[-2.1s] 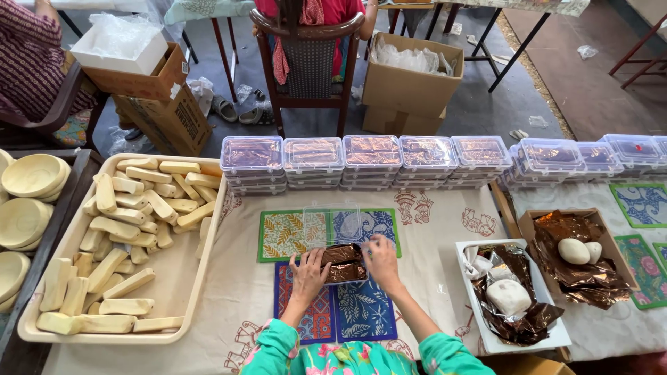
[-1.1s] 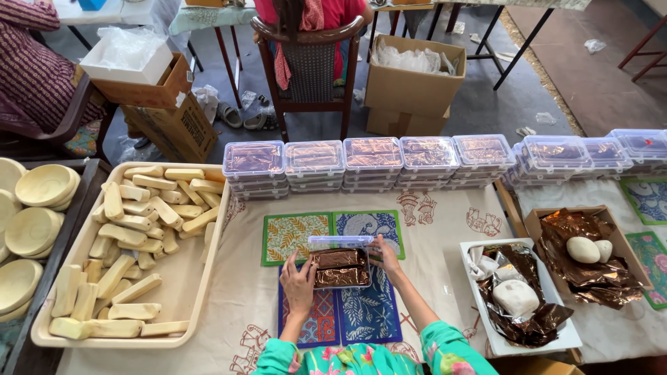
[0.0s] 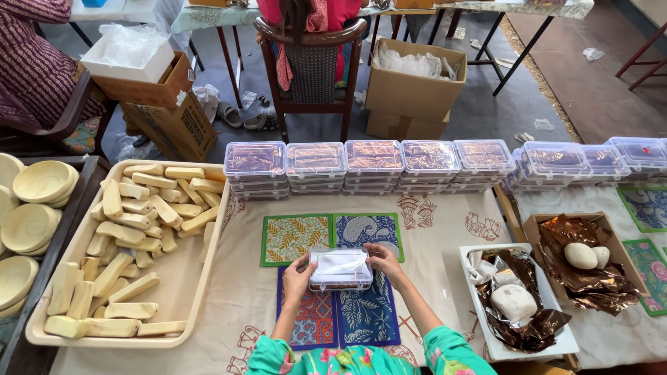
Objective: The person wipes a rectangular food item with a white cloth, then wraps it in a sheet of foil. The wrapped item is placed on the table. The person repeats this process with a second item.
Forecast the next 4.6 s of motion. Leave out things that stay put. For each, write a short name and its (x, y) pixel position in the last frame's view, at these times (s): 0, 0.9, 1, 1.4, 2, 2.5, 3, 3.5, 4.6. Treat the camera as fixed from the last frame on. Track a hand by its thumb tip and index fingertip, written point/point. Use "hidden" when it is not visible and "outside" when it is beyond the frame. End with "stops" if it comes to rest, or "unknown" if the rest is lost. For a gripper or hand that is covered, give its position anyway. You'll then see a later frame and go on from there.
clear plastic lidded box of foil-wrapped bars: (340, 269) (339, 269) (339, 269) (338, 269) (341, 270) (318, 193) (253, 156) (258, 147) (252, 149)
left hand: (315, 262)/(306, 253) (334, 297)/(330, 260) (333, 299)/(330, 261) (329, 296)/(330, 261) (335, 291)/(302, 258) (288, 211)/(285, 200) (224, 166)/(225, 165) (285, 159)/(226, 152) (278, 177)/(280, 147)
right hand: (367, 258)/(364, 244) (348, 296)/(349, 256) (348, 297)/(349, 256) (349, 297)/(348, 257) (353, 304)/(368, 251) (339, 213)/(355, 178) (327, 289)/(333, 262) stops

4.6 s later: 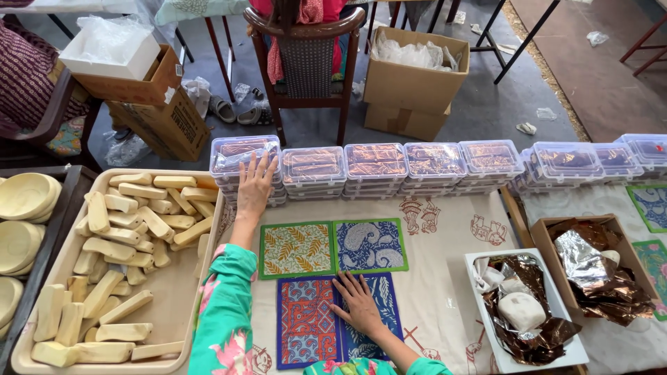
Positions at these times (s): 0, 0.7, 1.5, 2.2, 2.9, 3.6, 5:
pale yellow rectangular bar: hidden hidden hidden hidden (152, 295) (342, 293) (354, 280)
white wiping cloth: (486, 275) (486, 275) (486, 275) (486, 275) (486, 275) (493, 283) (336, 262)
left hand: (274, 187)/(275, 156) (271, 181)/(272, 156) (198, 267)/(171, 257) (133, 322)/(113, 321) (158, 310)/(154, 294) (334, 312)/(327, 294) (362, 306)/(349, 279)
right hand: (330, 307)/(335, 278) (330, 305)/(335, 277) (330, 309)/(335, 281) (328, 309)/(333, 281) (329, 309)/(334, 281) (465, 274)/(484, 263) (358, 250)/(350, 247)

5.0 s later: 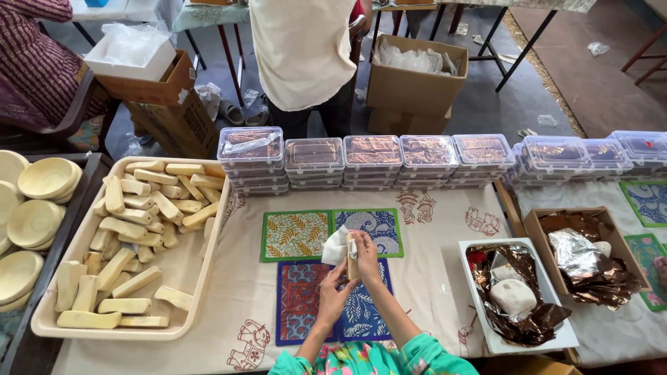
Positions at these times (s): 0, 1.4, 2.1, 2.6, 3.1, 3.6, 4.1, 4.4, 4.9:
pale yellow rectangular bar: (352, 260) (350, 243) (345, 256) (343, 240) (355, 255) (328, 246) (361, 263) (346, 245) (310, 259)
white wiping cloth: (337, 247) (349, 255) (364, 243) (345, 274) (369, 245) (343, 274) (367, 246) (348, 278) (360, 263)
left hand: (359, 281)/(347, 257) (345, 275)/(342, 257) (334, 254)/(333, 250) (346, 268)/(322, 246) (344, 269)/(343, 253) (344, 274)/(310, 239) (358, 279)/(352, 259) (345, 272)/(313, 244) (309, 267)/(302, 259)
right hand: (357, 234)/(349, 232) (351, 238)/(347, 235) (368, 226)/(360, 230) (349, 249)/(342, 248) (372, 228)/(366, 230) (343, 254)/(340, 250) (371, 237)/(359, 240) (351, 254)/(341, 255) (363, 248)/(363, 246)

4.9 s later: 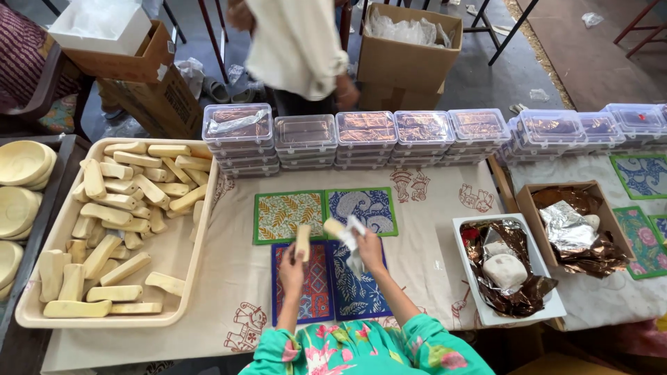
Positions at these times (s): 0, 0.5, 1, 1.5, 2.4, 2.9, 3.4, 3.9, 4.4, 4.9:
pale yellow rectangular bar: (302, 242) (327, 241) stops
pale yellow rectangular bar: (336, 228) (349, 249) (322, 231) (350, 251) (354, 252) (329, 239) (336, 227) (352, 252) (329, 234) (316, 253)
white wiping cloth: (352, 245) (352, 227) (342, 249) (354, 229) (356, 229) (348, 253) (348, 253) (367, 234) (342, 254) (354, 229)
left hand: (302, 250)/(294, 242) (351, 263)/(346, 241) (336, 252)/(301, 221) (352, 267)/(343, 235) (360, 268)/(340, 232) (330, 246)/(319, 224) (343, 253)/(310, 224) (346, 267)/(344, 248) (344, 261)/(317, 229) (313, 245)/(300, 242)
right hand: (356, 229)/(355, 228) (356, 214)/(349, 214) (341, 234)/(338, 231) (355, 222)/(349, 223) (358, 225)/(346, 230) (350, 239)/(344, 240) (350, 234)/(339, 237) (369, 223)/(362, 225) (342, 245)/(338, 242) (357, 234)/(359, 220)

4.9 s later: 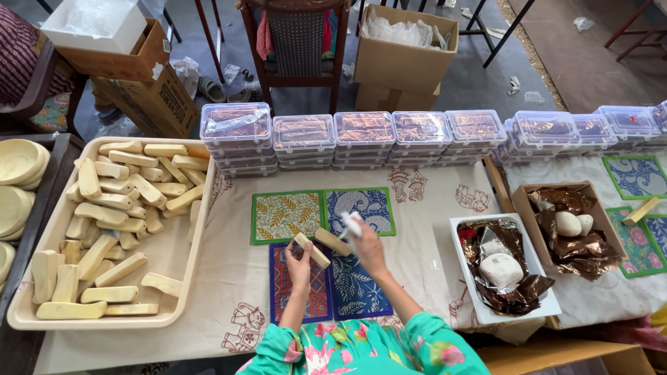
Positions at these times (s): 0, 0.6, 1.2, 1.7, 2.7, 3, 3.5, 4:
pale yellow rectangular bar: (332, 242) (354, 220) (334, 241) (342, 232) (331, 241) (334, 240) (333, 243) (359, 231)
pale yellow rectangular bar: (312, 250) (322, 259) hidden hidden hidden (315, 261) (315, 261) (314, 247)
white wiping cloth: (350, 226) (348, 225) (357, 235) (352, 239) (334, 240) (248, 224) (222, 254) (222, 254)
left hand: (309, 242)/(296, 239) (324, 252)/(305, 237) (328, 243)/(321, 242) (350, 262)/(308, 233) (334, 249)/(330, 236) (246, 234)/(244, 226) (279, 250)/(274, 247) (315, 252)/(306, 235)
right hand: (353, 231)/(355, 217) (351, 226)/(354, 218) (368, 222)/(352, 224) (349, 235)/(345, 231) (340, 239)/(335, 231) (334, 244)/(334, 233) (335, 258)/(339, 235) (357, 237)/(362, 225)

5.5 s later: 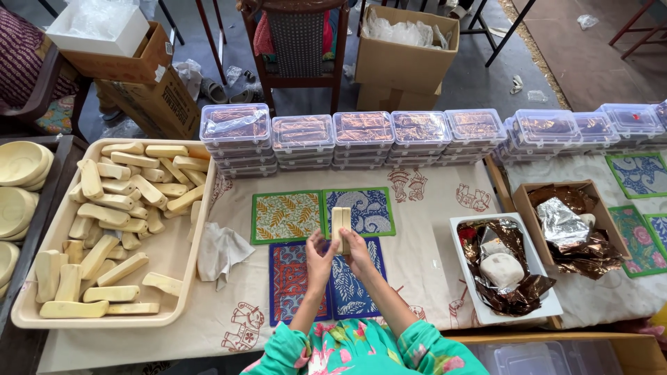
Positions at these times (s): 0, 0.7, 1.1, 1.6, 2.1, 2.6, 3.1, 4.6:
pale yellow rectangular bar: (346, 229) (331, 241) (332, 240) (337, 242) stops
pale yellow rectangular bar: (337, 229) (331, 246) (332, 245) (337, 247) stops
left hand: (338, 241)/(320, 229) (321, 256)/(318, 233) (322, 255)/(321, 234) stops
right hand: (343, 229)/(337, 229) (342, 249)/(349, 218) (346, 247)/(340, 228) (348, 252)/(347, 234) (481, 215)/(513, 208) (495, 243)/(503, 245) (500, 237)/(503, 246) (517, 222)/(526, 221)

